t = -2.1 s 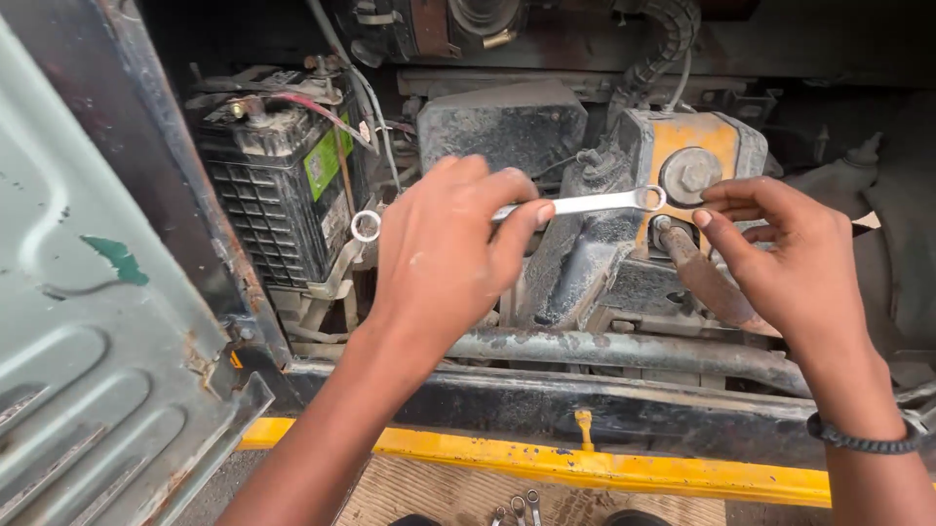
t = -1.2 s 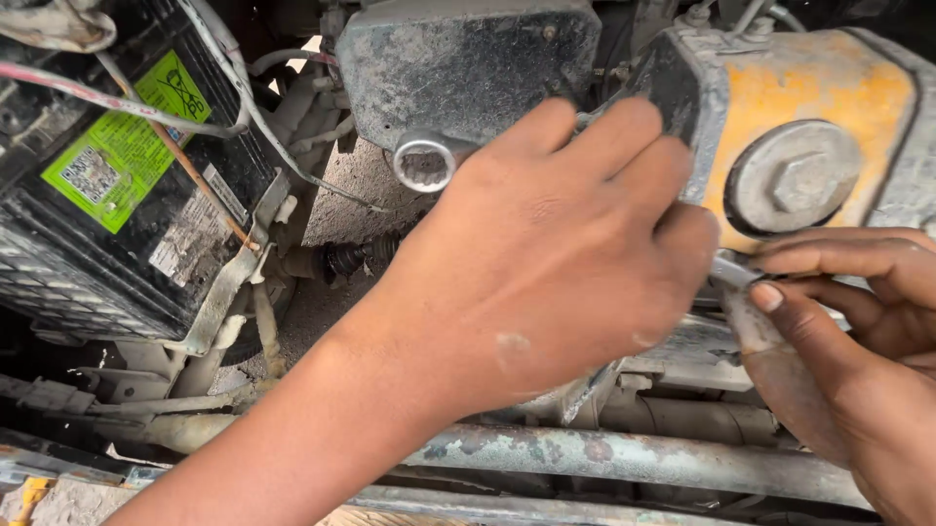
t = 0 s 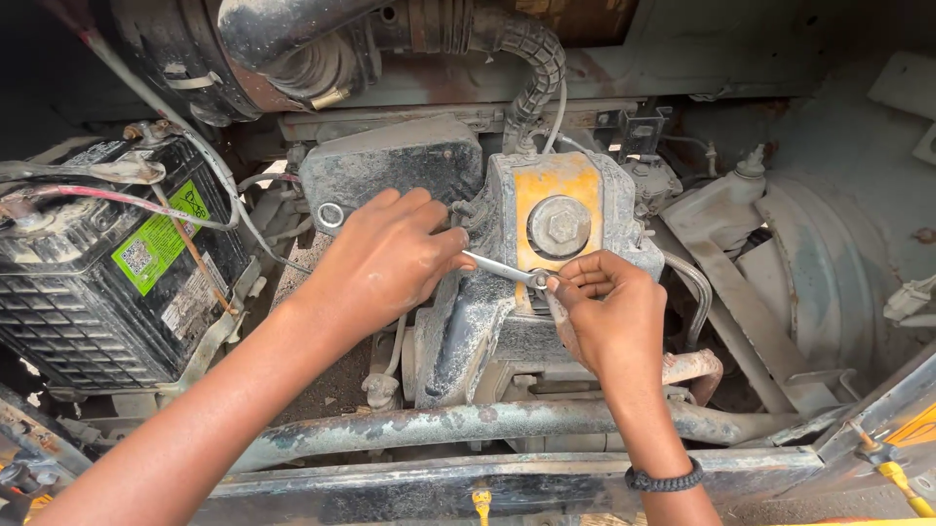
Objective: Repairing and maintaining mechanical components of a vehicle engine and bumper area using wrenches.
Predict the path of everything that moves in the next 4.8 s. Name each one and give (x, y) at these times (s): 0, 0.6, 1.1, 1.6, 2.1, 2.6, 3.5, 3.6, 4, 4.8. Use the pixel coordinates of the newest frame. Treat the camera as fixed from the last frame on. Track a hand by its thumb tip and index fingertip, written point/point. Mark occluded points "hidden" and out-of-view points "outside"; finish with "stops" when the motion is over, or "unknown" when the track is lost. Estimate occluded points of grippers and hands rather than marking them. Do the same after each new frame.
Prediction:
silver double-ended ring wrench: (434, 247) (459, 287) (512, 150) (487, 178) (461, 194) (448, 204) (438, 205) (457, 224) (446, 215) (420, 252)
left hand: (471, 270)/(448, 255) (466, 297)/(460, 324) (523, 152)/(535, 159) (484, 170)/(496, 168) (460, 184)/(472, 185) (444, 183)/(461, 197) (485, 139)/(477, 133) (403, 175)/(381, 177) (420, 182)/(410, 158) unknown
right hand: (553, 282)/(562, 279) (579, 264)/(582, 259) (569, 283)/(600, 234) (549, 289)/(586, 237) (544, 282)/(579, 271) (545, 276)/(570, 275) (537, 276)/(558, 282) (545, 274)/(566, 282) (555, 281)/(575, 291) (530, 288)/(547, 294)

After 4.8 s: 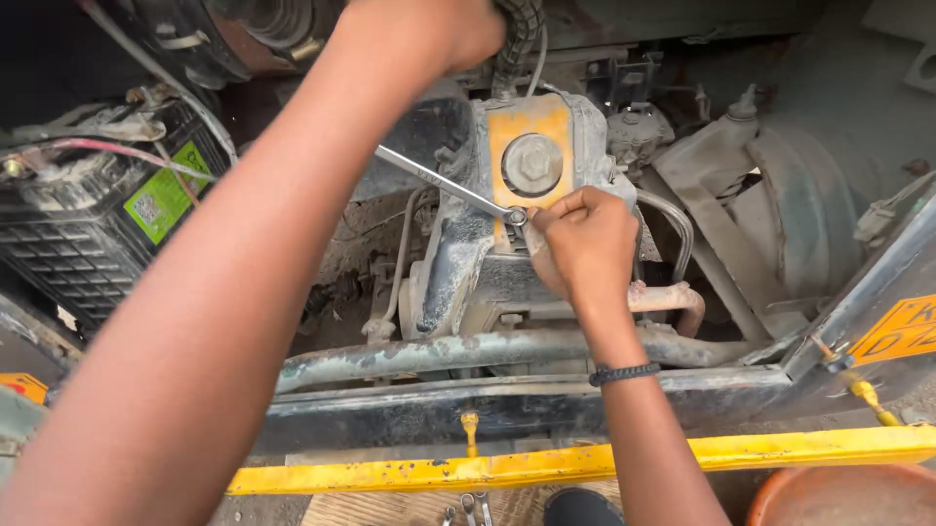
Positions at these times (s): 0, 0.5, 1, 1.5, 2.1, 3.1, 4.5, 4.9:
silver double-ended ring wrench: (427, 175) (426, 181) (413, 177) (430, 213) (420, 231) (421, 201) (430, 238) (419, 227)
right hand: (535, 205)/(552, 211) (541, 194)/(556, 204) (537, 181)/(552, 193) (541, 183)/(553, 198) (530, 190)/(547, 190) (538, 186)/(554, 193) (532, 198)/(546, 202) (516, 204)/(530, 201)

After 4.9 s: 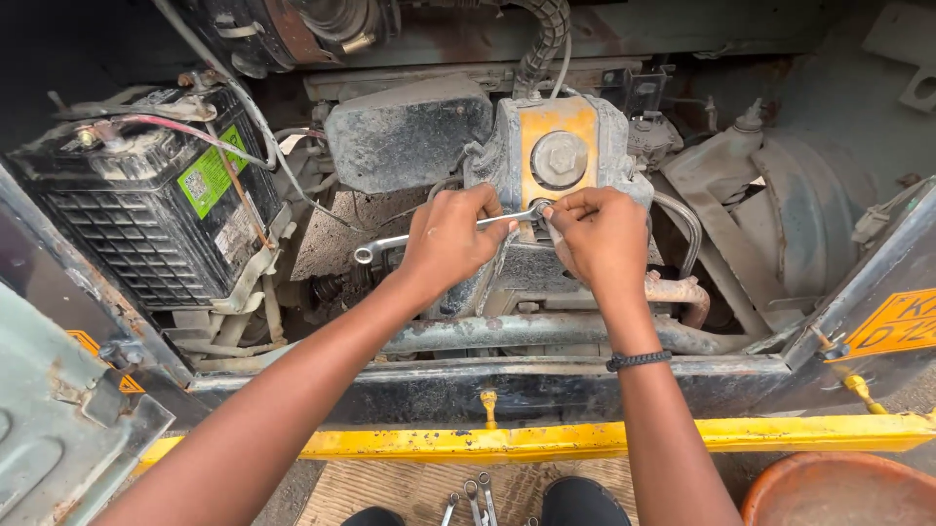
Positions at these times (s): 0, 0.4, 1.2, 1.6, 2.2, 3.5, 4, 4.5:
silver double-ended ring wrench: (450, 231) (471, 139) (474, 140) (451, 211) (569, 95) (472, 182) (494, 172) (519, 121)
left hand: (513, 224)/(490, 222) (528, 204)/(514, 186) (528, 194)/(508, 184) (516, 193)/(491, 200) (559, 177)/(537, 168) (534, 157)/(492, 192) (559, 149)/(525, 172) (535, 179)/(514, 183)
right hand: (545, 215)/(558, 213) (537, 221)/(549, 219) (540, 215)/(555, 216) (545, 192)/(562, 185) (550, 203)/(558, 202) (545, 191)/(559, 196) (540, 199)/(555, 199) (545, 217)/(563, 211)

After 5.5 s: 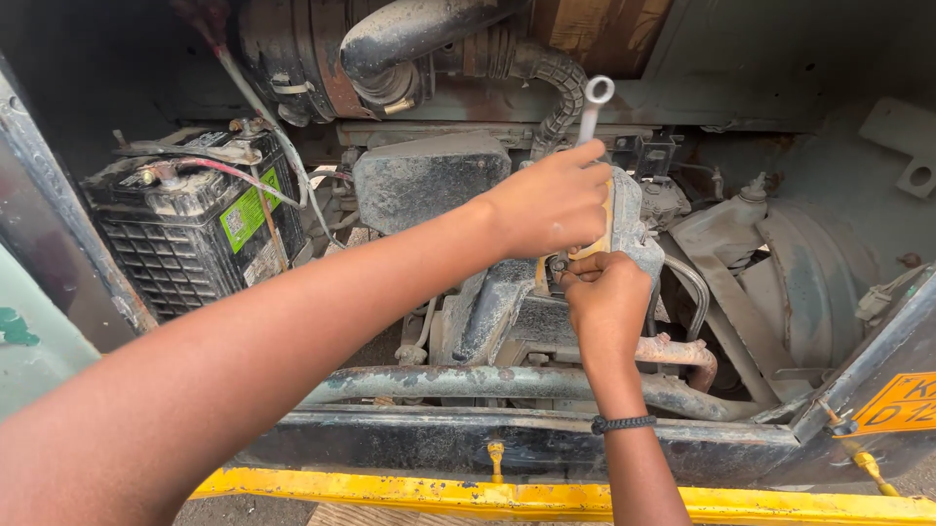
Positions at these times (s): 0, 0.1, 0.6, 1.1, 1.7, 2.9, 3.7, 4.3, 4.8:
silver double-ended ring wrench: (579, 175) (494, 200) (519, 197) (467, 265) (490, 207) (483, 290) (535, 184) (597, 189) (478, 278)
left hand: (567, 234)/(548, 228) (547, 254)/(517, 252) (538, 254)/(516, 241) (526, 267)/(487, 279) (534, 251)/(503, 246) (532, 280)/(519, 272) (557, 270)/(547, 269) (579, 266)/(565, 267) (548, 281)/(537, 277)

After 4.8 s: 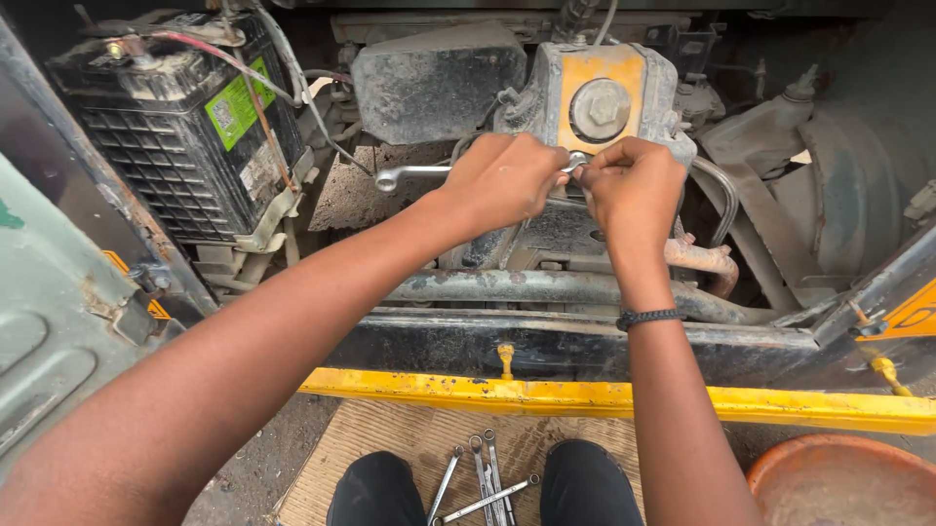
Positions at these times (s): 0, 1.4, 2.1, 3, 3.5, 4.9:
silver double-ended ring wrench: (480, 171) (638, 25) (546, 50) (493, 152) (637, 22) (536, 40)
left hand: (561, 174)/(549, 171) (600, 119)/(583, 117) (565, 120)/(554, 121) (548, 160)/(528, 165) (611, 121)/(601, 117) (568, 110)/(563, 108)
right hand: (581, 169)/(593, 169) (582, 152)/(595, 153) (582, 150)/(594, 153) (581, 144)/(592, 146) (584, 157)/(599, 156) (584, 146)/(593, 148)

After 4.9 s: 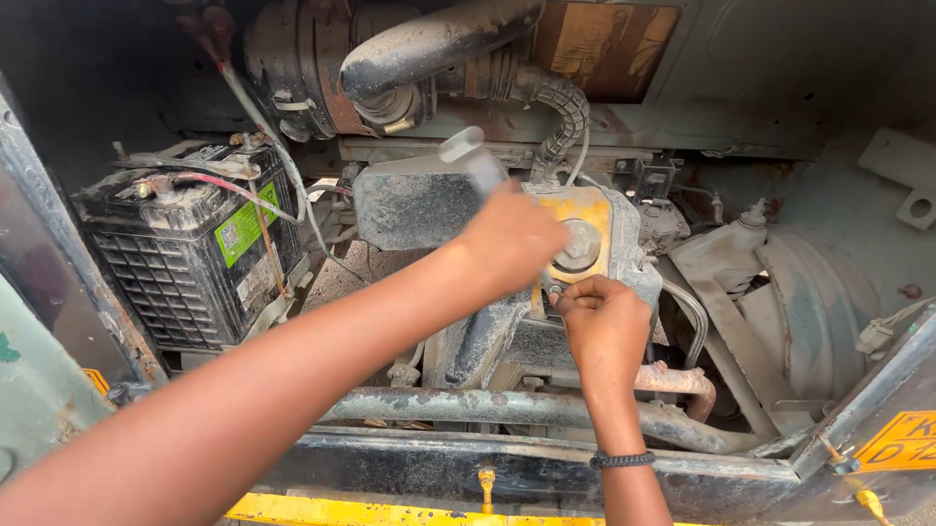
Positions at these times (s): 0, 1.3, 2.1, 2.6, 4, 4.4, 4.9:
silver double-ended ring wrench: (507, 213) (465, 327) (471, 287) (502, 214) (585, 205) (475, 310) (562, 216)
left hand: (539, 270)/(535, 267) (511, 329)/(508, 333) (525, 302)/(527, 284) (526, 264)/(522, 267) (578, 272)/(575, 273) (503, 323)/(510, 320) (566, 288)/(558, 287)

